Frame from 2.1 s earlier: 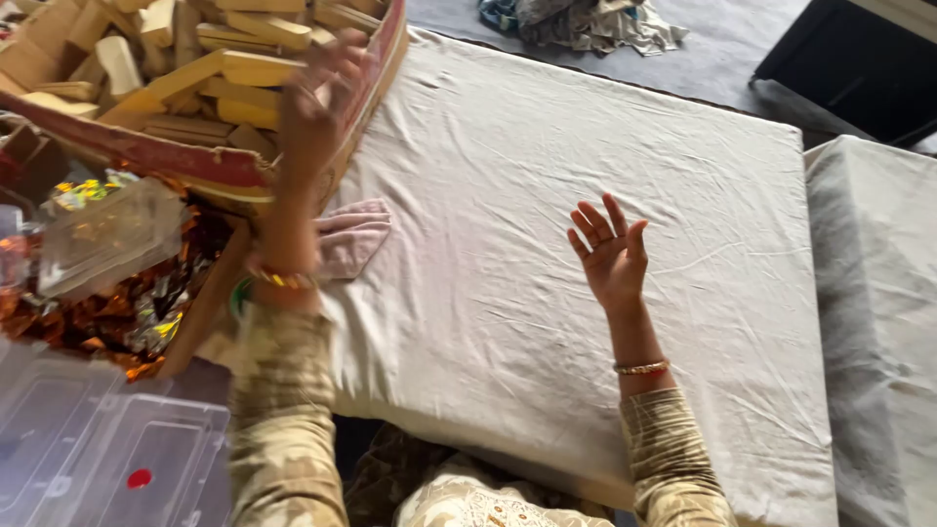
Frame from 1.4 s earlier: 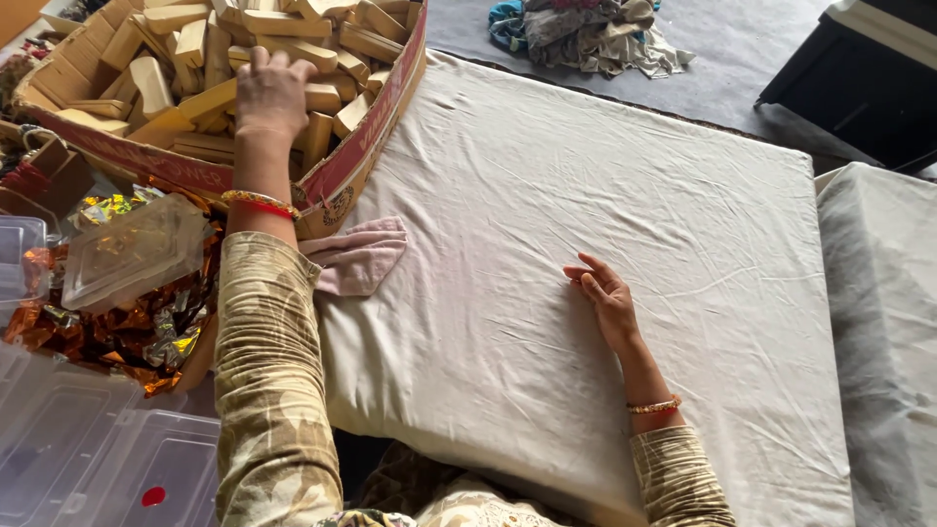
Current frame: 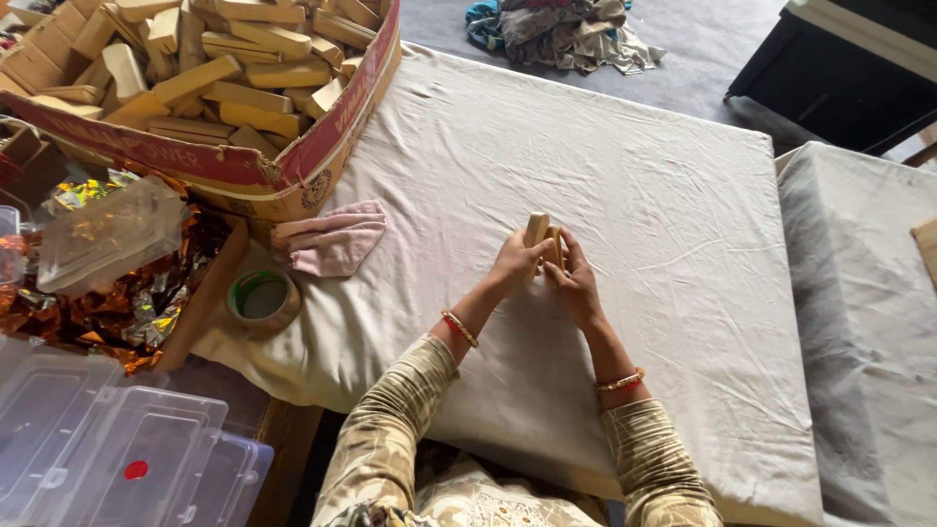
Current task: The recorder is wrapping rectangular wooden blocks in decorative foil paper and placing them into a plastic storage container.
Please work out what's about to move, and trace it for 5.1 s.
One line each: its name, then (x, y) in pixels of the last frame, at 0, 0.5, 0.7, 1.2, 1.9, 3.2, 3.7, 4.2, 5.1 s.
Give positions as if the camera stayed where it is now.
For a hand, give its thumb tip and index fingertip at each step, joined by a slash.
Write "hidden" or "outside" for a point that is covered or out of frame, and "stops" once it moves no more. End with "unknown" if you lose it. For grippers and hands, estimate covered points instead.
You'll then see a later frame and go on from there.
pale rounded wooden block: (536, 230) (516, 240) (519, 233) (520, 237) (520, 237) (520, 237) (520, 237) (520, 237) (544, 234)
darker grooved wooden block: (555, 249) (571, 237) (568, 236) (562, 236) (562, 223) stops
pink wiping cloth: (334, 240) (334, 240) (334, 240) (323, 244) (500, 258) (540, 248) (551, 295) (537, 302) (584, 257)
left hand: (552, 239)/(549, 236) (517, 244)/(510, 219) (534, 261)/(511, 220) (399, 236)/(384, 218) (493, 241)/(493, 229) (519, 266)/(526, 240) (527, 334)/(537, 319) (531, 342)/(547, 318) (547, 243)/(536, 217)
right hand: (546, 263)/(562, 224) (568, 260)/(582, 232) (560, 269)/(575, 238) (558, 259)/(583, 223) (531, 265)/(532, 225) (559, 223)/(549, 203) (583, 237)/(579, 218) (547, 266)/(555, 262) (577, 260)/(578, 257)

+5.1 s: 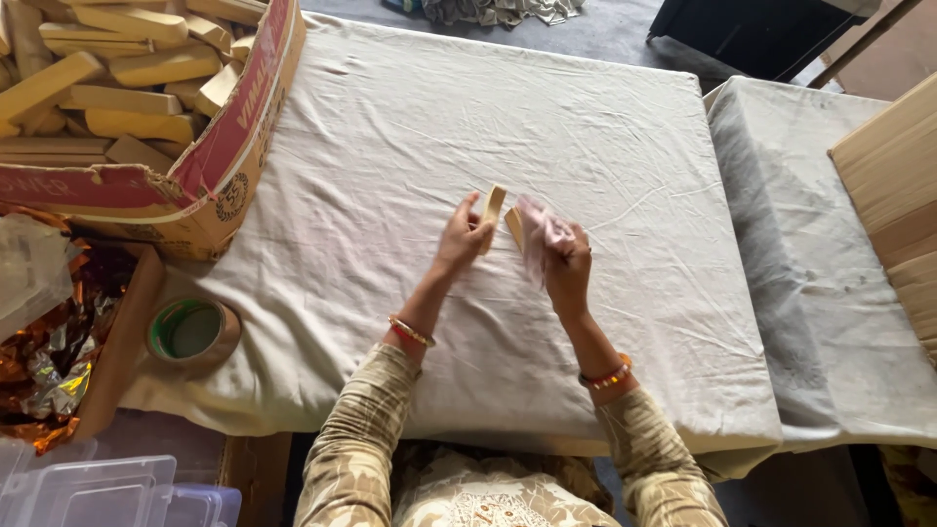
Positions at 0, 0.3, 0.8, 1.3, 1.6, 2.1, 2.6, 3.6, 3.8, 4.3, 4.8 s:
pale rounded wooden block: (490, 214) (508, 219) (481, 199) (513, 213) (499, 206) (492, 214) (470, 202) (412, 210) (437, 209) (483, 202) (496, 226)
pink wiping cloth: (539, 237) (530, 201) (502, 227) (534, 203) (523, 222) (520, 225) (495, 235) (472, 252) (486, 242) (508, 231) (545, 221)
left hand: (493, 221)/(477, 193) (501, 240)/(510, 195) (470, 208)/(470, 177) (516, 230)/(511, 194) (506, 218)/(487, 177) (508, 223)/(491, 208) (468, 205)/(469, 180) (404, 197)/(375, 179) (426, 202)/(402, 180) (487, 211)/(489, 196) (496, 229)/(487, 193)
right hand: (528, 237)/(528, 234) (521, 210)/(525, 184) (492, 250)/(500, 218) (534, 227)/(538, 207) (508, 232)/(519, 203) (513, 241)/(518, 219) (484, 249)/(489, 218) (461, 259)/(458, 242) (469, 253)/(472, 237) (495, 242)/(499, 224) (532, 226)/(538, 205)

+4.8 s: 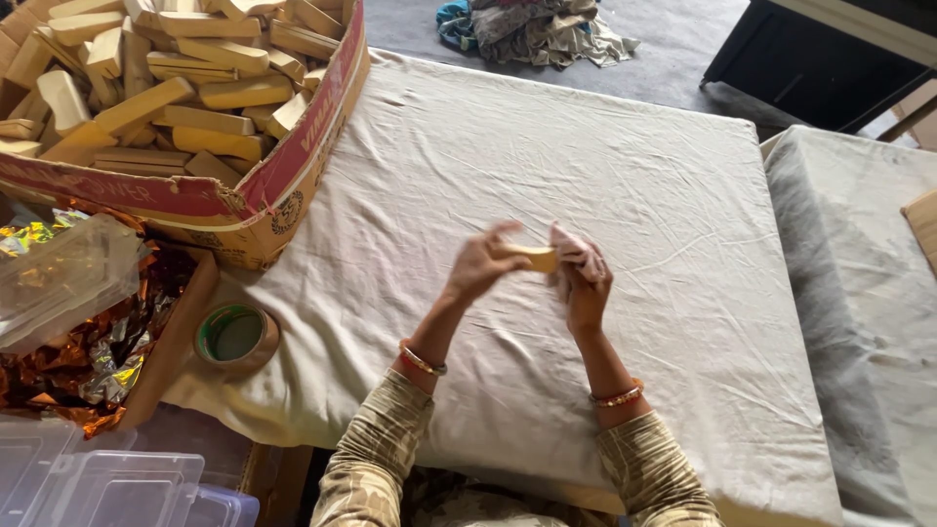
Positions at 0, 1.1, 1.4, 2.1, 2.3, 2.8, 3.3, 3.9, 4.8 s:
pale rounded wooden block: (527, 258) (510, 256) (521, 259) (479, 264) stops
darker grooved wooden block: (560, 266) (560, 266) (560, 266) (555, 271) (550, 267) (545, 265) (525, 264) (554, 274) (516, 238)
pink wiping cloth: (577, 256) (526, 280) (590, 252) (563, 259) (570, 258) (568, 263) (545, 260) (575, 256) (572, 263)
left hand: (528, 260)/(521, 226) (525, 259)/(524, 238) (528, 251)/(529, 238) (545, 288)/(540, 253) (539, 280)/(532, 248) (537, 277)/(530, 247) (527, 263)/(520, 242) (545, 284)/(561, 261) (521, 244)/(502, 223)
right hand: (563, 260)/(571, 239) (513, 283)/(521, 258) (590, 245)/(593, 227) (545, 275)/(566, 245) (560, 268)/(564, 258) (565, 262)/(556, 257) (551, 262)/(546, 255) (569, 251)/(566, 247) (550, 265)/(558, 238)

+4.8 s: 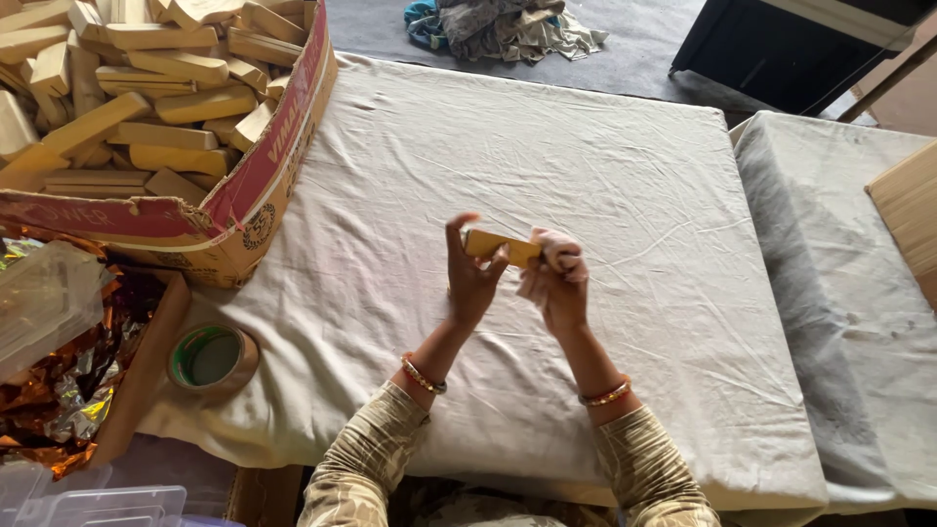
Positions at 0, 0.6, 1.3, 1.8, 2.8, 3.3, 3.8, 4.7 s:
darker grooved wooden block: (502, 249) (475, 230) (521, 259) (510, 260) (522, 259) (474, 260) (506, 253) (502, 224)
pink wiping cloth: (556, 261) (508, 273) (546, 249) (534, 260) (549, 252) (511, 269) (548, 247) (511, 265)
left hand: (504, 245)/(484, 224) (494, 254)/(466, 208) (522, 253)/(525, 232) (510, 246)/(517, 224) (532, 264)/(524, 231) (491, 240)/(483, 217) (471, 232)/(480, 216) (488, 233)/(483, 205)
right hand: (535, 265)/(541, 236) (509, 278)/(507, 248) (539, 263)/(536, 243) (522, 266)/(540, 227) (542, 262)/(540, 243) (501, 284)/(492, 261) (528, 258)/(535, 237) (483, 278)/(494, 251)

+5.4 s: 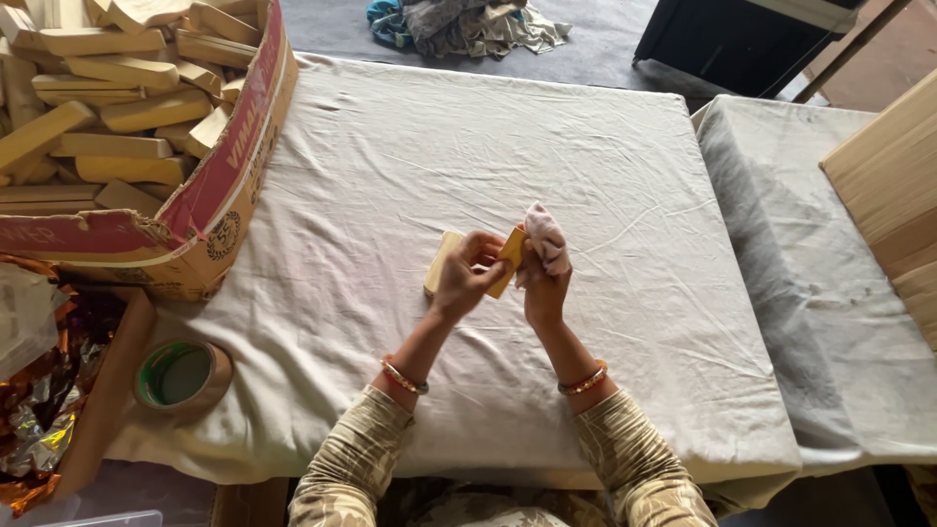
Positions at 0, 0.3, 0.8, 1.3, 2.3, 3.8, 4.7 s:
darker grooved wooden block: (507, 261) (453, 227) (505, 258) (465, 236) (463, 221) (478, 284) (463, 267)
pink wiping cloth: (545, 240) (486, 262) (538, 243) (492, 268) (479, 280) (533, 253) (544, 269)
left hand: (508, 263)/(504, 254) (462, 238)/(453, 209) (523, 272)/(513, 229) (459, 230)/(450, 202) (469, 224)/(456, 199) (441, 272)/(437, 233) (431, 266)/(424, 244)
right hand: (529, 243)/(532, 227) (479, 275)/(470, 263) (519, 252)/(519, 229) (478, 276)/(471, 269) (467, 289)/(464, 275) (496, 292)/(476, 269) (466, 281)/(482, 262)

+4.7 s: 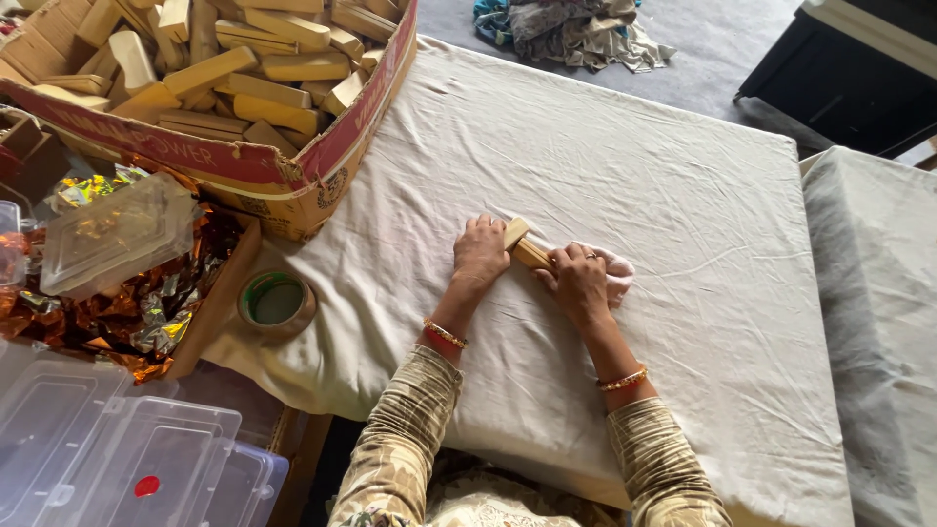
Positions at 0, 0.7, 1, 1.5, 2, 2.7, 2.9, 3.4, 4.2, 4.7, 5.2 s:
pale rounded wooden block: (509, 234) (576, 263) (538, 247) (440, 178) (330, 63) (540, 250) (545, 244) (485, 231) stops
darker grooved wooden block: (531, 258) (529, 251) (514, 227) (460, 225) (398, 223) stops
pink wiping cloth: (612, 274) (603, 270) (584, 264) (583, 264) (580, 266) (579, 261) (581, 256) (590, 251) (605, 228) (593, 244) (557, 250)
yellowish rounded wooden block: (306, 66) (306, 66) (306, 66) (306, 66) (406, 158) (509, 253) (533, 276) (547, 268) (577, 247) (567, 261) (542, 220)
left hand: (501, 251)/(499, 229) (573, 278)/(564, 255) (539, 266)/(526, 244) (436, 197)/(421, 177) (315, 86)/(311, 64) (535, 272)/(526, 248) (543, 260)/(530, 239) (558, 280)/(546, 239) (584, 242)/(587, 230) (562, 235)/(579, 229) (554, 226)/(542, 203)
right hand: (532, 271)/(551, 256) (575, 282)/(591, 246) (565, 294)/(574, 250) (561, 289)/(573, 249) (557, 291)/(568, 252) (564, 285)/(567, 250) (571, 272)/(574, 247) (582, 254)/(583, 236) (616, 240)/(601, 216) (590, 248)/(604, 221) (556, 264)/(554, 241)

